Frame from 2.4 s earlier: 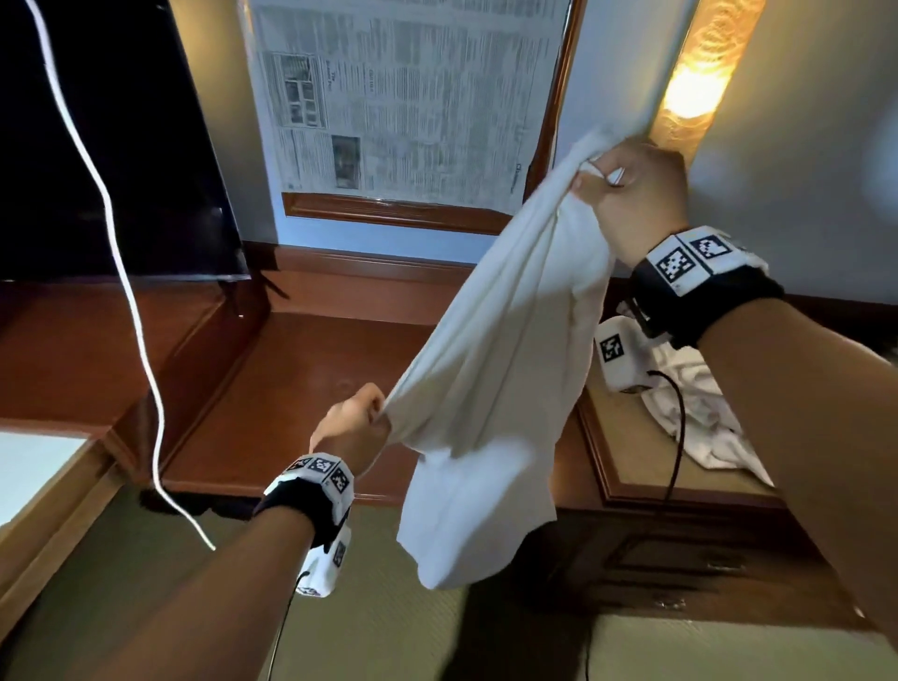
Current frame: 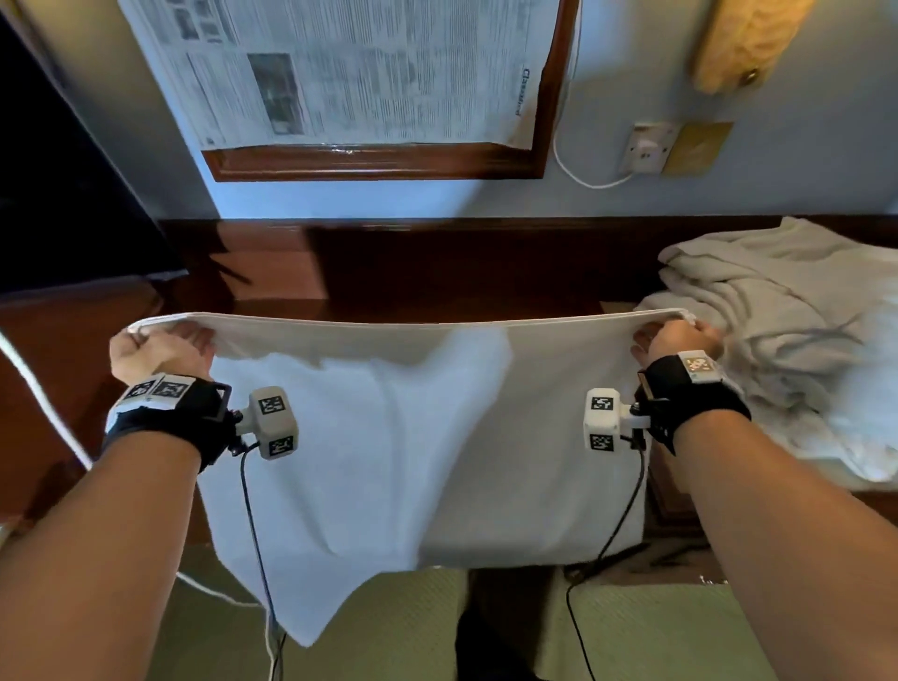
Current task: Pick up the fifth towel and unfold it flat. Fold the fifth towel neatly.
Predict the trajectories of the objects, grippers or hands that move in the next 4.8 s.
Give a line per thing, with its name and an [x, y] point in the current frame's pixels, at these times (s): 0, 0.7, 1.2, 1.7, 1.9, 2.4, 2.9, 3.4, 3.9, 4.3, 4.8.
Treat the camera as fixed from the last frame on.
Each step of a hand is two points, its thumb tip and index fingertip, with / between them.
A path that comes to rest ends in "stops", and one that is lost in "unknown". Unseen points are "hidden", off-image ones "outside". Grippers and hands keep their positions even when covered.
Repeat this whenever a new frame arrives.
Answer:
white hotel towel with gold lettering: [421, 449] [431, 423] [426, 404] [426, 406] [424, 394] [422, 383] [419, 388] [417, 411] [418, 423] [420, 406] [429, 378]
left hand: [158, 334]/[166, 324] [363, 427]/[346, 393] [365, 403]/[353, 369] [371, 404]/[355, 372] [371, 426]/[349, 390] [369, 408]/[351, 372] [349, 502]/[326, 460] [284, 591]/[334, 524] [269, 545]/[275, 558] [266, 439]/[272, 437] [299, 377]/[300, 387]
right hand: [677, 326]/[677, 310] [521, 420]/[531, 394] [514, 394]/[527, 368] [512, 400]/[525, 372] [513, 415]/[529, 386] [506, 403]/[520, 373] [530, 488]/[545, 443] [585, 561]/[537, 517] [598, 548]/[592, 546] [593, 421]/[584, 424] [561, 358]/[553, 362]

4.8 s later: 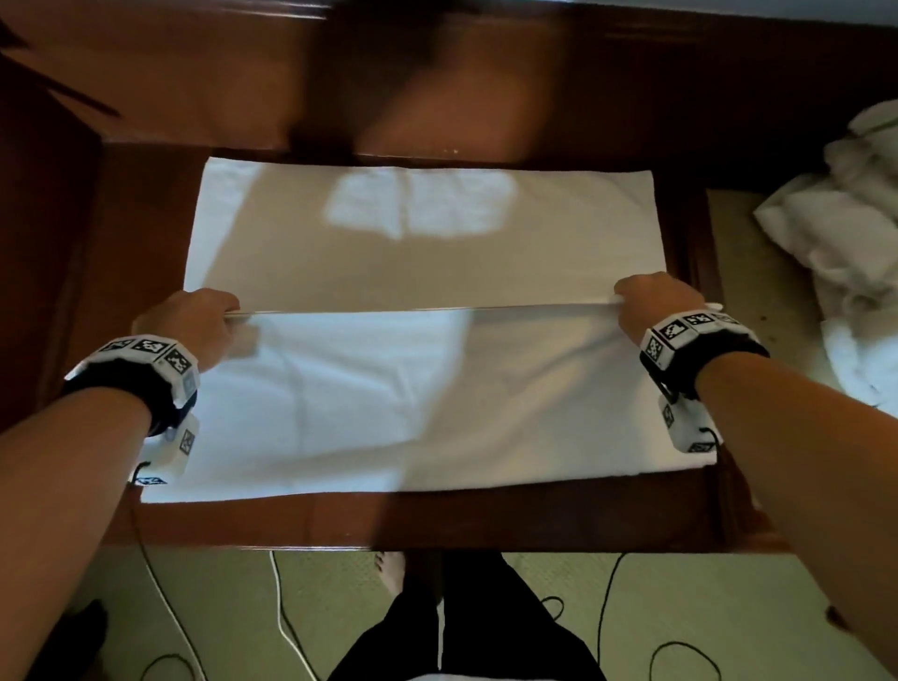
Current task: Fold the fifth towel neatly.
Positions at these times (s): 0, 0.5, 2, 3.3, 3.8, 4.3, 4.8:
white hotel towel with gold lettering: [428, 326] [427, 331] [419, 360] [421, 383] [425, 343] [406, 435] [410, 426]
left hand: [219, 316]/[222, 335] [323, 432]/[300, 379] [288, 406]/[246, 352] [320, 252]/[319, 218] [291, 199]/[268, 201] [238, 496]/[252, 469] [303, 514]/[321, 459]
right hand: [638, 303]/[620, 302] [558, 416]/[575, 367] [489, 434]/[497, 374] [575, 256]/[569, 224] [600, 202]/[612, 194] [615, 463]/[625, 443] [617, 518]/[590, 471]

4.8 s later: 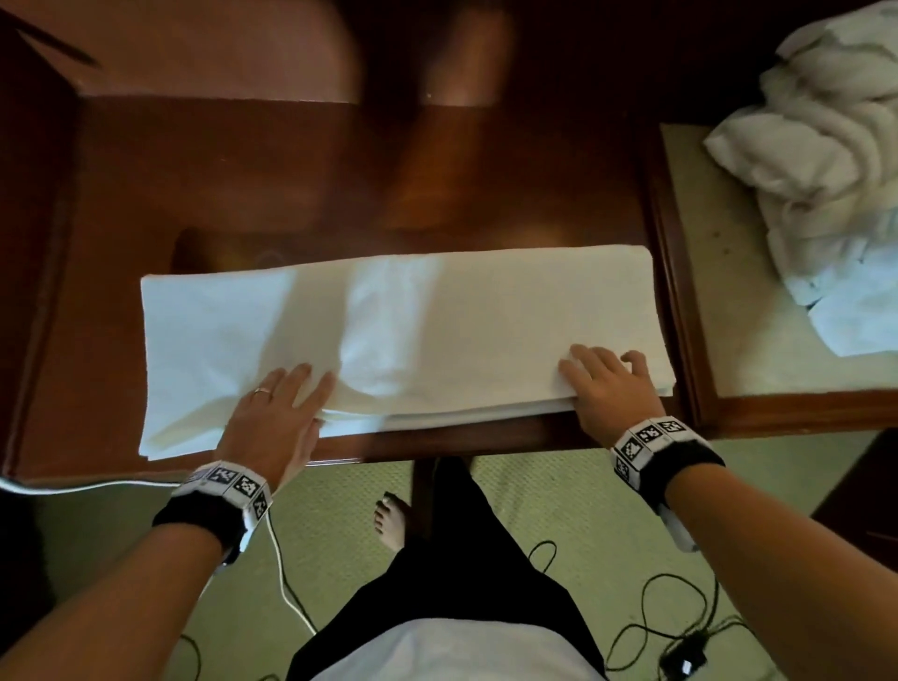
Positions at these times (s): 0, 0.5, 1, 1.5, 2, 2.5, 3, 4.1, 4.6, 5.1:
white hotel towel with gold lettering: [404, 344] [406, 326] [416, 323] [414, 332] [404, 335] [398, 332] [402, 328] [486, 268] [509, 289] [500, 292]
left hand: [308, 432]/[321, 380] [274, 425]/[314, 384] [214, 419]/[240, 373] [291, 389]/[282, 356] [318, 371]/[281, 329] [438, 363]/[414, 318] [438, 352]/[409, 308] [325, 345]/[332, 314] [391, 371]/[422, 329] [389, 385]/[404, 352]
right hand: [599, 413]/[573, 375] [624, 400]/[586, 345] [544, 393]/[512, 359] [471, 384]/[459, 352] [454, 367]/[459, 328] [618, 333]/[636, 302] [628, 317]/[641, 325] [484, 296]/[466, 262] [537, 399]/[526, 371] [536, 431]/[535, 407]

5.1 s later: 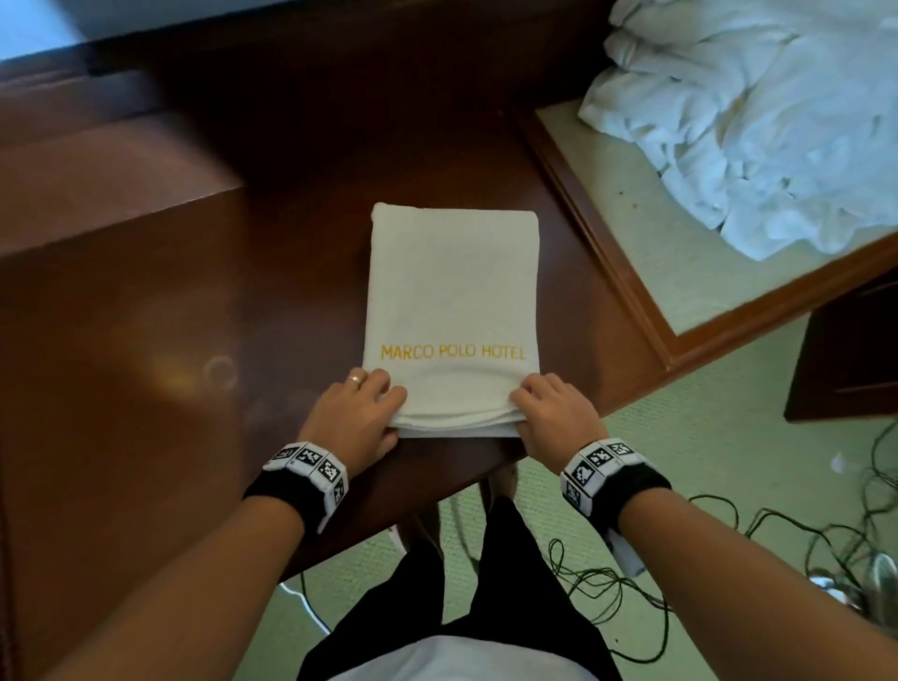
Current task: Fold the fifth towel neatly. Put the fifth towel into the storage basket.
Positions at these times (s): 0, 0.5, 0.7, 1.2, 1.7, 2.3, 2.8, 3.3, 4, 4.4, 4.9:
white hotel towel with gold lettering: [453, 317] [457, 321] [458, 322] [458, 324] [457, 326] [470, 330] [721, 225] outside outside outside outside
left hand: [383, 445]/[385, 409] [381, 455]/[399, 422] [440, 418]/[403, 403] [409, 339]/[384, 288] [415, 313]/[363, 277] [455, 372]/[430, 357] [795, 230]/[721, 203] outside outside outside outside
right hand: [534, 432]/[525, 411] [546, 444]/[529, 424] [512, 424]/[526, 411] [507, 352]/[517, 323] [526, 302]/[534, 277] [521, 361]/[549, 361] [854, 245]/[873, 246] outside outside outside outside

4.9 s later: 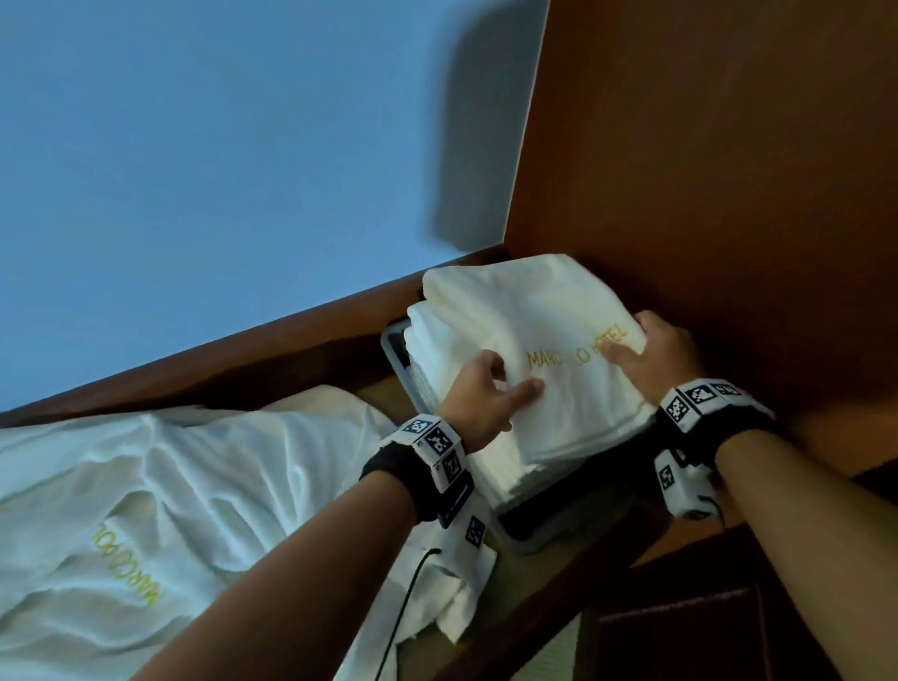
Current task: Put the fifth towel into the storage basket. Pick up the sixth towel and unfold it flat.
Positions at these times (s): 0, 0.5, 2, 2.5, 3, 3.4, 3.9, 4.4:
white hotel towel with gold lettering: [540, 351] [515, 338] [519, 355] [357, 399] stops
white hotel towel with gold lettering: [154, 541] [154, 541] [154, 541] [154, 541] [154, 541] [147, 642] outside outside
left hand: [539, 378]/[513, 374] [513, 393]/[496, 400] [479, 364]/[468, 322] [182, 463]/[184, 468] outside outside outside unknown
right hand: [599, 347]/[624, 341] [599, 356]/[599, 350] [512, 415]/[535, 372] [423, 483]/[423, 456] [155, 580]/[187, 565] [189, 566]/[182, 553] outside unknown

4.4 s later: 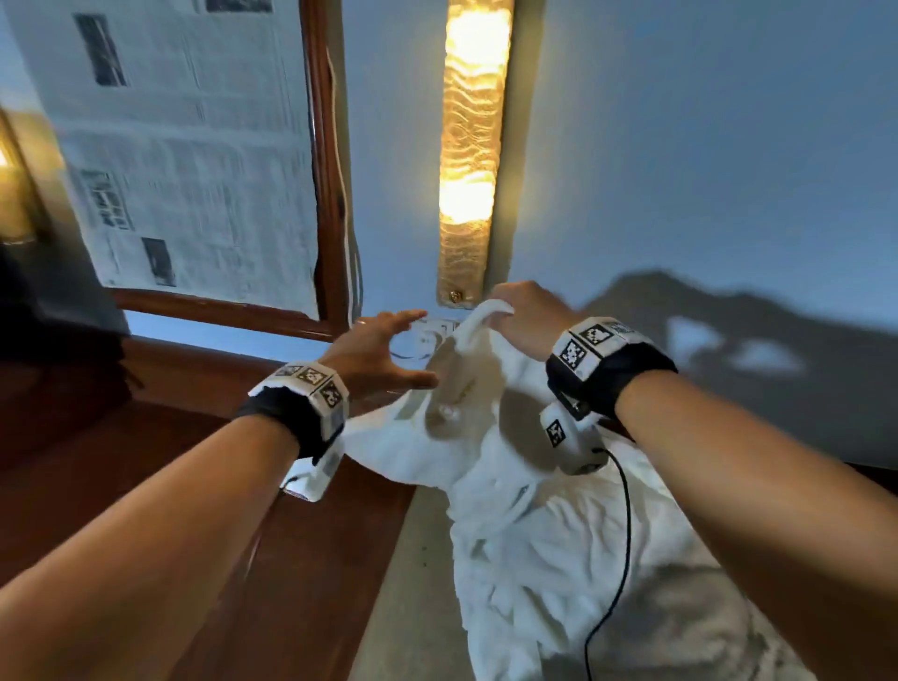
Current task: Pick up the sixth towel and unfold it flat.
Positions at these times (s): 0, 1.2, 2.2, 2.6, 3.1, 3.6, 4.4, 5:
white hotel towel with gold lettering: [491, 463] [378, 430] [243, 422] [268, 434] [251, 443] [295, 457] [11, 541] outside
left hand: [430, 381]/[425, 326] [336, 321]/[341, 334] [257, 293]/[269, 329] [223, 297]/[233, 334] [289, 319]/[292, 345] [288, 324]/[284, 354] outside outside
right hand: [497, 317]/[498, 328] [358, 333]/[366, 340] [266, 325]/[275, 340] [405, 454]/[401, 449] [286, 343]/[320, 353] [446, 443]/[441, 428] [171, 504]/[186, 513] outside

